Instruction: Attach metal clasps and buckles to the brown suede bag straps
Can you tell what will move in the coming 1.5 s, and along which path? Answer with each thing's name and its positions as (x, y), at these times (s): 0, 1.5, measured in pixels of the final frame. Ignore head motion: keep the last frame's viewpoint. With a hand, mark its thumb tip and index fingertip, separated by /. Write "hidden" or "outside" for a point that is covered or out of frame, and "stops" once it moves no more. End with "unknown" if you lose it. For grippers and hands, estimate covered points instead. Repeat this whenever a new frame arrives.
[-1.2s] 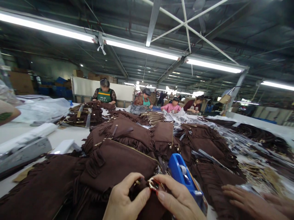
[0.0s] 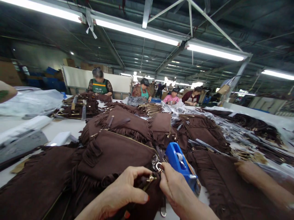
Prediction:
brown suede fringed bag: (145, 203) (122, 212)
left hand: (145, 201)/(156, 177) (141, 177)/(143, 171)
right hand: (164, 172)/(158, 173) (165, 173)/(161, 166)

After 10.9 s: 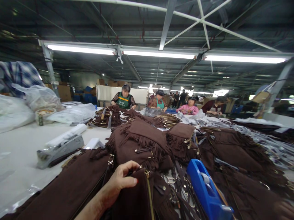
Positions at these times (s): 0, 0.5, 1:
brown suede fringed bag: (136, 199) (140, 205) (122, 212)
left hand: (138, 182)/(141, 172) (140, 185)/(138, 171) (128, 200)/(142, 170)

